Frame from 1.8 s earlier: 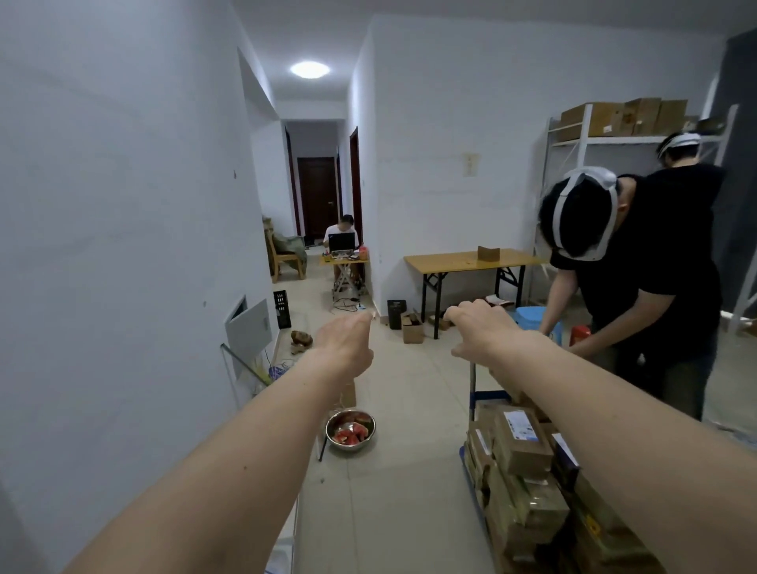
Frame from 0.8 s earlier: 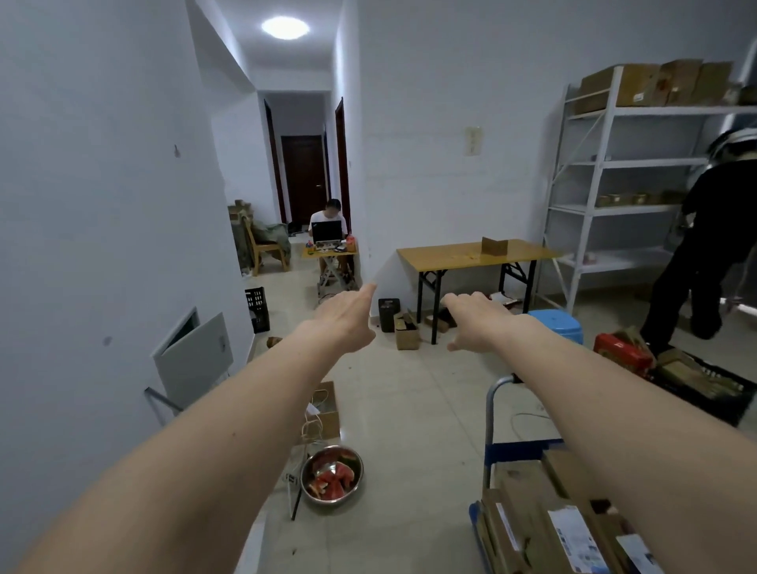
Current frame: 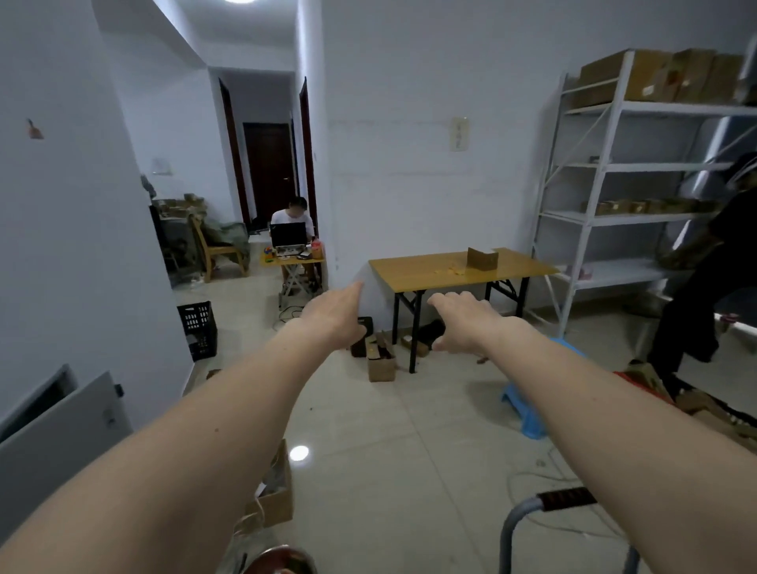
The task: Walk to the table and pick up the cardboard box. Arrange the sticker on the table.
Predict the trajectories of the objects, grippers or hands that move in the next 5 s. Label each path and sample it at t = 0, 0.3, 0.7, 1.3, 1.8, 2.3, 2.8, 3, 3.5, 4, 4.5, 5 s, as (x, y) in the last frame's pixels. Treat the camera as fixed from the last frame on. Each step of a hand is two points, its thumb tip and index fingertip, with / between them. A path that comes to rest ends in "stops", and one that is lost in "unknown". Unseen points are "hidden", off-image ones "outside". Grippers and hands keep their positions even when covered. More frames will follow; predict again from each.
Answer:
left hand: (359, 324)/(360, 276) (378, 307)/(384, 276) (379, 261)/(381, 254) (411, 236)/(410, 234) (430, 225)/(430, 225) (434, 211)/(434, 210) (464, 213)/(462, 212) (470, 214)/(468, 213) (477, 217)/(475, 216) (478, 226)/(476, 226) (469, 249)/(465, 248) (470, 267)/(465, 266)
right hand: (433, 344)/(433, 304) (437, 317)/(435, 290) (429, 271)/(432, 249) (443, 244)/(443, 224) (459, 232)/(458, 217) (456, 218)/(455, 208) (475, 216)/(472, 209) (479, 216)/(477, 209) (484, 219)/(481, 213) (484, 226)/(479, 222) (473, 247)/(467, 245) (479, 266)/(473, 264)

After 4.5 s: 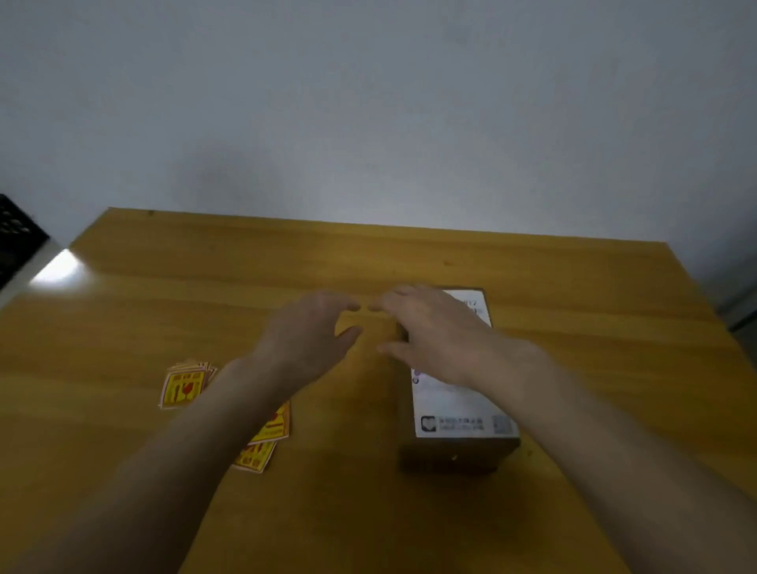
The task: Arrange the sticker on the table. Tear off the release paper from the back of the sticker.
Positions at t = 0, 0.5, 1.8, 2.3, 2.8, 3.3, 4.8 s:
yellow and red fragile sticker: (254, 456) (254, 456) (266, 488) (263, 529) (276, 542) (303, 547) (307, 533)
yellow and red fragile sticker: hidden hidden (249, 490) (255, 514) (251, 544) (245, 572) hidden
yellow and red fragile sticker: (272, 423) (272, 423) (271, 516) (288, 572) stops
left hand: (363, 324)/(363, 300) (251, 504)/(250, 465) (259, 533)/(259, 518) (250, 568)/outside outside outside outside/(265, 535)
right hand: (375, 338)/(362, 298) (310, 525)/(311, 462) outside/(269, 558) (301, 569)/(268, 495) (247, 553)/(259, 524) (277, 570)/(284, 559) outside

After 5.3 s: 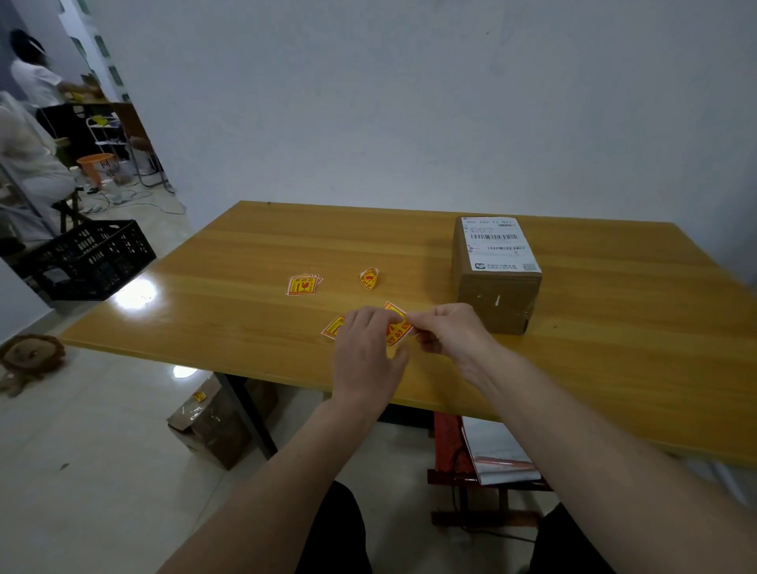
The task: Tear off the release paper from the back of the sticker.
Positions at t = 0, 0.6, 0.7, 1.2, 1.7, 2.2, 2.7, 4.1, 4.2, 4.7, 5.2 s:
yellow and red fragile sticker: (397, 324) (389, 326) (390, 326) (393, 320) (400, 315) (408, 322) (414, 324) (412, 313) (413, 308) (418, 308) (402, 310)
left hand: (403, 347)/(397, 324) (387, 324)/(394, 315) (388, 324)/(396, 312) (392, 316)/(396, 307) (394, 318)/(397, 311) (412, 320)/(406, 315) (404, 310)/(415, 307) (414, 322)/(411, 321) (411, 321)/(406, 321) (410, 318)/(414, 318) (397, 320)/(399, 324)
right hand: (403, 317)/(413, 327) (395, 313)/(395, 323) (395, 315)/(395, 323) (401, 307)/(396, 316) (398, 310)/(403, 317) (408, 304)/(404, 314) (410, 303)/(405, 316) (410, 317)/(411, 325) (412, 313)/(412, 323) (416, 321)/(418, 328) (428, 316)/(427, 315)

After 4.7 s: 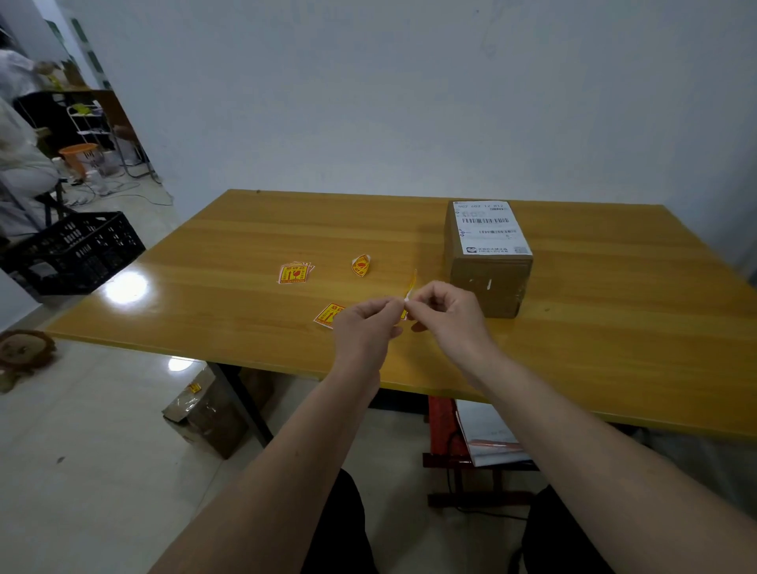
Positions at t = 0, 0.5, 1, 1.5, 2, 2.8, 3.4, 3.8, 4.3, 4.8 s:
yellow and red fragile sticker: (409, 292) (393, 295) (399, 289) (415, 311) (417, 318) (428, 313) (434, 325) stops
left hand: (401, 302)/(405, 302) (389, 305)/(390, 308) (407, 304)/(411, 304) (406, 314)/(413, 326) (405, 317)/(413, 324) (424, 309)/(429, 312) (430, 311)/(440, 321) (429, 313)/(440, 326) (424, 315)/(433, 324) (429, 318)/(444, 312)
right hand: (407, 305)/(409, 312) (419, 300)/(418, 299) (412, 307)/(407, 312) (416, 321)/(420, 323) (428, 322)/(425, 326) (438, 310)/(436, 312) (436, 311)/(440, 325) (443, 314)/(448, 326) (444, 316)/(449, 327) (438, 311)/(444, 321)

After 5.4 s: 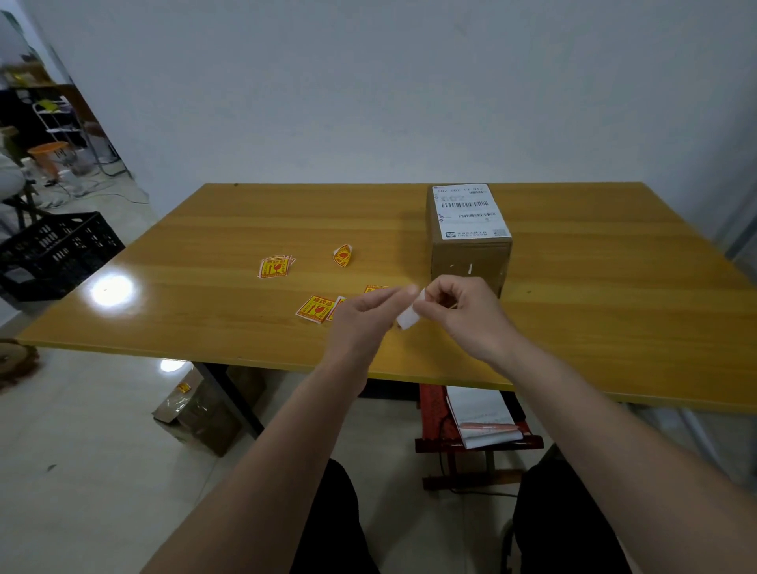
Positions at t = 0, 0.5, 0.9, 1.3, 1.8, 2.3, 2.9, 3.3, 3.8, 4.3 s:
yellow and red fragile sticker: (410, 312) (418, 322) (414, 312) (414, 305) (413, 303) (415, 296) (415, 295) (418, 291) (411, 299) (409, 303)
white release paper: hidden hidden hidden hidden hidden hidden (419, 295) (421, 290) (426, 296) (434, 303)
left hand: (415, 290)/(419, 295) (418, 303)/(422, 309) (410, 296)/(416, 302) (405, 290)/(411, 296) (396, 289)/(404, 294) (397, 280)/(412, 297) (402, 297)/(428, 297) (425, 312)/(425, 313) (414, 311)/(405, 314) (410, 313)/(396, 315)
right hand: (413, 301)/(425, 313) (416, 309)/(432, 321) (420, 304)/(436, 314) (424, 302)/(434, 315) (426, 301)/(434, 312) (415, 293)/(423, 317) (416, 304)/(425, 313) (420, 299)/(430, 311) (423, 303)/(439, 317) (430, 308)/(449, 318)

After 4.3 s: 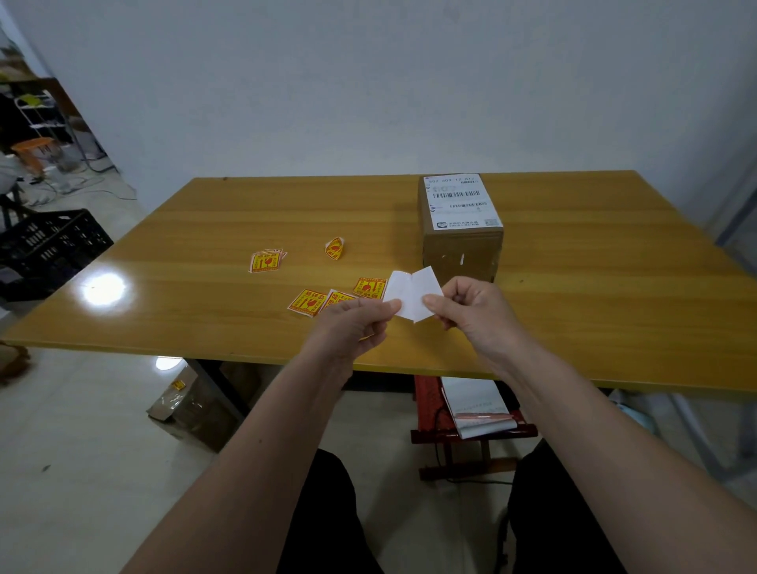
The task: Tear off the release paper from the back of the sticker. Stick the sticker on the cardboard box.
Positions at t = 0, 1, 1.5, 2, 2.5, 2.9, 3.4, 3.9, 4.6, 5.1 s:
yellow and red fragile sticker: (400, 295) (401, 311) (396, 315) (370, 309) (396, 308) (440, 340) (477, 322) (475, 289) (466, 260) (462, 254)
white release paper: (426, 293) (433, 311) (435, 315) (469, 311) (439, 316) (448, 305) (447, 304) (458, 313) stops
left hand: (402, 304)/(388, 307) (397, 319)/(384, 321) (389, 323)/(376, 322) (371, 321)/(372, 315) (389, 317)/(404, 299) (419, 341)/(436, 332) (415, 340)/(422, 295) (482, 284)/(455, 284) (448, 249)/(454, 248) (447, 241)/(451, 242)
right hand: (422, 298)/(440, 309) (435, 311)/(452, 322) (437, 315)/(453, 322) (464, 319)/(472, 307) (450, 296)/(440, 320) (433, 316)/(432, 336) (467, 321)/(481, 318) (475, 284)/(478, 289) (477, 257)/(485, 244) (471, 244)/(477, 252)

